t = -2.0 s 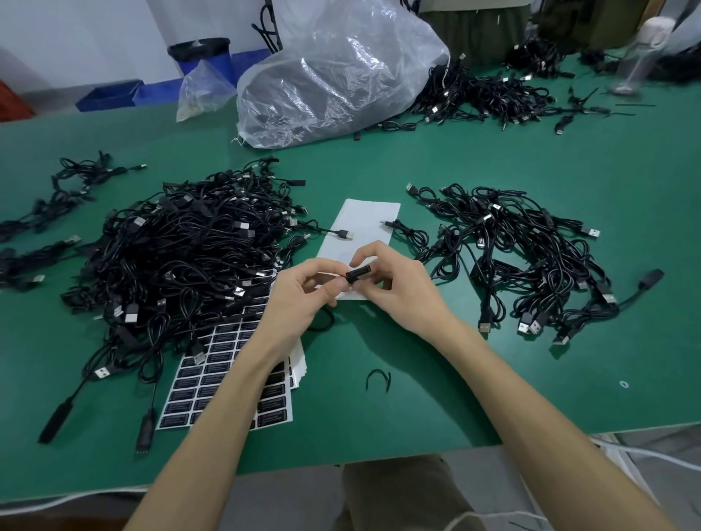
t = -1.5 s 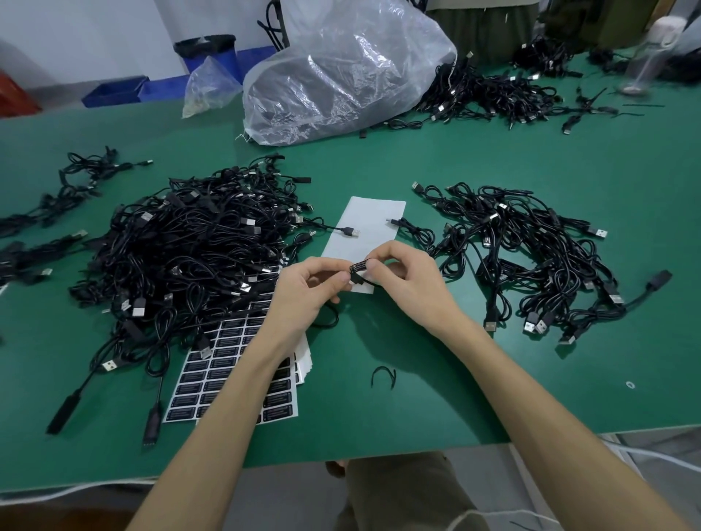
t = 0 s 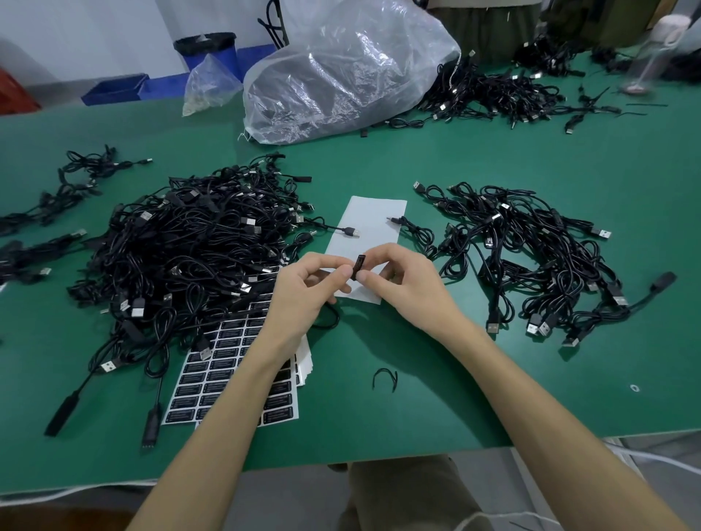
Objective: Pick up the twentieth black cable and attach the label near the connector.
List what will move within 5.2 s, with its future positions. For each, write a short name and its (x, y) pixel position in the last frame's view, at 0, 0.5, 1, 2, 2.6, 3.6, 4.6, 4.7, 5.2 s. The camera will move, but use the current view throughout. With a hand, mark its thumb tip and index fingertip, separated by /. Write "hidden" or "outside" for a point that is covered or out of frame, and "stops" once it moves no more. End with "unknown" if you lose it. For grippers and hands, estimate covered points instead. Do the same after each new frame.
small black label: (359, 264) (377, 247) (364, 253) (356, 263) (354, 270) stops
right hand: (359, 273)/(362, 266) (378, 256)/(378, 259) (365, 263)/(368, 266) (366, 263)/(357, 258) (368, 270)/(364, 255) (362, 273)/(361, 260) (363, 277)/(360, 260) stops

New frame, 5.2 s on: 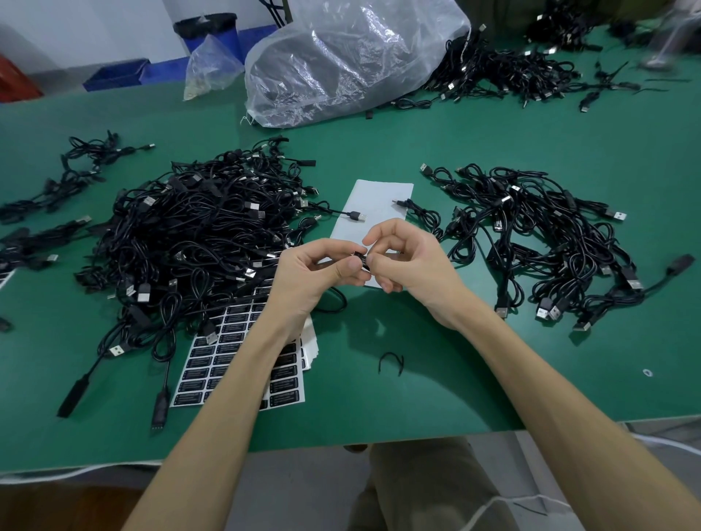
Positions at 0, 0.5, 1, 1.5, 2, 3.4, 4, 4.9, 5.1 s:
black USB cable: (427, 219) (427, 219) (425, 218) (424, 222) (423, 212) (421, 214) (416, 215) stops
small black label: (363, 258) (359, 259) (357, 256) (354, 254) (353, 257) (354, 253) (356, 254) (354, 247) (356, 248)
left hand: (360, 261)/(362, 249) (351, 259)/(355, 251) (343, 251)/(347, 246) (342, 249)/(347, 241) (363, 263)/(358, 254) (360, 261)/(359, 249) (360, 263)/(358, 252) (339, 240)/(339, 233) (343, 242)/(339, 236)
right hand: (373, 261)/(368, 245) (364, 257)/(366, 248) (380, 246)/(375, 242) (366, 266)/(364, 253) (375, 260)/(370, 256) (365, 252)/(367, 261) (369, 248)/(372, 257) (367, 243)/(362, 258) (367, 243)/(368, 261)

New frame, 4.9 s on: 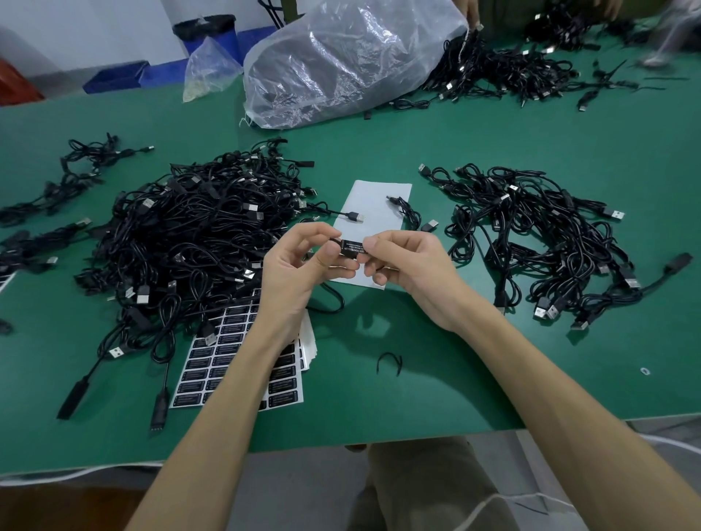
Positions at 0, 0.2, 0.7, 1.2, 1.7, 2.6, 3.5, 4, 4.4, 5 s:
left hand: (336, 241)/(337, 234) (340, 242)/(337, 237) (348, 252)/(344, 239) (351, 255)/(345, 240) (353, 256)/(347, 242) (354, 253)/(350, 242) (354, 254)/(350, 243) (347, 253)/(344, 243) stops

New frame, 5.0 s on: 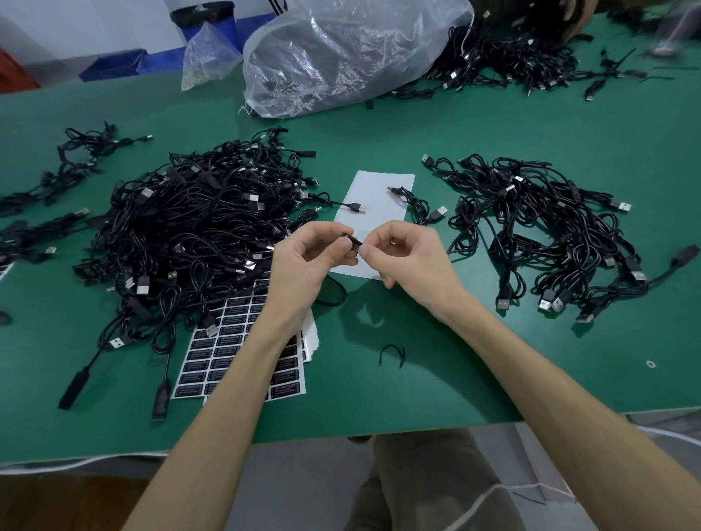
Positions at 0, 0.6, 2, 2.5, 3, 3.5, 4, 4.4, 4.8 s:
left hand: (347, 243)/(346, 235) (351, 246)/(354, 235) (355, 251)/(361, 251) (348, 248)/(361, 247) stops
right hand: (362, 247)/(368, 253) (369, 251)/(373, 257) (366, 260)/(371, 262) (367, 256)/(371, 258) (369, 258)/(372, 260) (368, 257)/(372, 260) (365, 261)/(371, 260) (368, 256)/(375, 257) (370, 254)/(376, 256)

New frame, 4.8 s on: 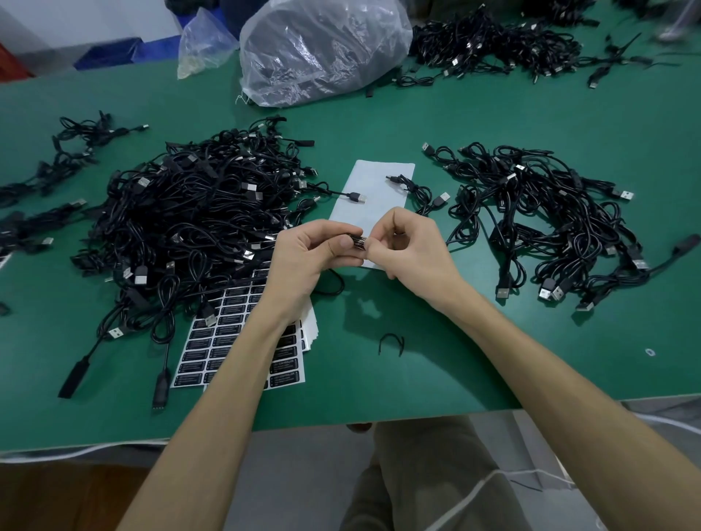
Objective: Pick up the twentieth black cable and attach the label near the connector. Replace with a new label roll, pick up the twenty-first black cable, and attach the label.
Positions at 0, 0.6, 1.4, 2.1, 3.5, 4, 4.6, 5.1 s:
black USB cable: (419, 195) (419, 195) (419, 195) (419, 194) (419, 189) (432, 180) stops
black USB cable: hidden hidden hidden hidden hidden (304, 202) (344, 167) (392, 208)
left hand: (353, 239)/(358, 232) (353, 240)/(357, 232) (356, 240)/(358, 234) (357, 246)/(357, 240) (346, 239)/(357, 231) (328, 225)/(339, 210) (337, 167)/(337, 174) (379, 180)/(394, 203)
right hand: (369, 242)/(375, 244) (371, 243)/(376, 244) (369, 245)/(376, 248) (364, 250)/(374, 255) (395, 227)/(387, 234) (469, 229)/(454, 202) (397, 223)/(387, 212) (384, 206)/(369, 214)

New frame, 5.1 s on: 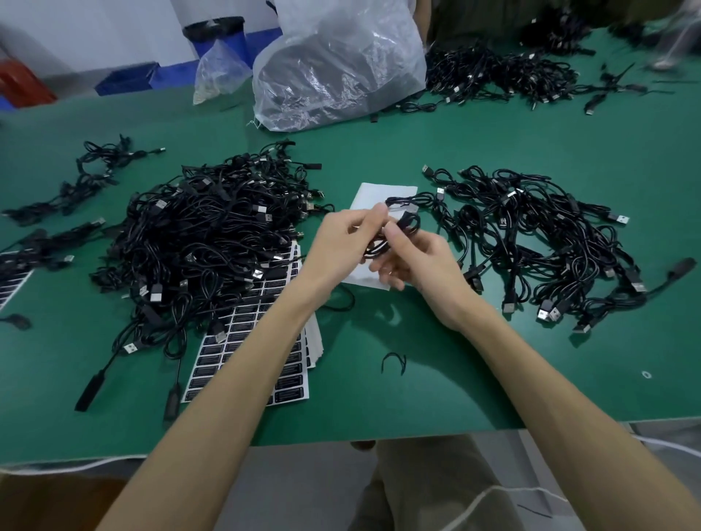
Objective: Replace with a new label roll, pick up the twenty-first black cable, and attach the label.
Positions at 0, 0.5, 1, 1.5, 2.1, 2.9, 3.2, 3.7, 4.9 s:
black USB cable: (394, 232) (411, 219) (384, 225) (380, 236) (379, 239) (382, 238) (396, 230) (408, 225) (444, 214)
sheet of black labels: (243, 323) (243, 323) (243, 323) (254, 330) (261, 321) (228, 325) (272, 240) (410, 302) (413, 271)
left hand: (382, 206)/(396, 227) (356, 249)/(362, 248) (371, 267)/(371, 245) (292, 344)/(274, 301) (259, 335)/(258, 290) (232, 285)/(229, 260) (354, 280)/(357, 248) (429, 293)/(447, 294) (406, 287)/(395, 255)
right hand: (387, 230)/(373, 237) (424, 212)/(413, 223) (378, 248)/(398, 214) (373, 270)/(367, 251) (371, 277)/(365, 262) (376, 275)/(370, 256) (401, 259)/(394, 238) (423, 229)/(410, 233) (450, 235)/(450, 214)

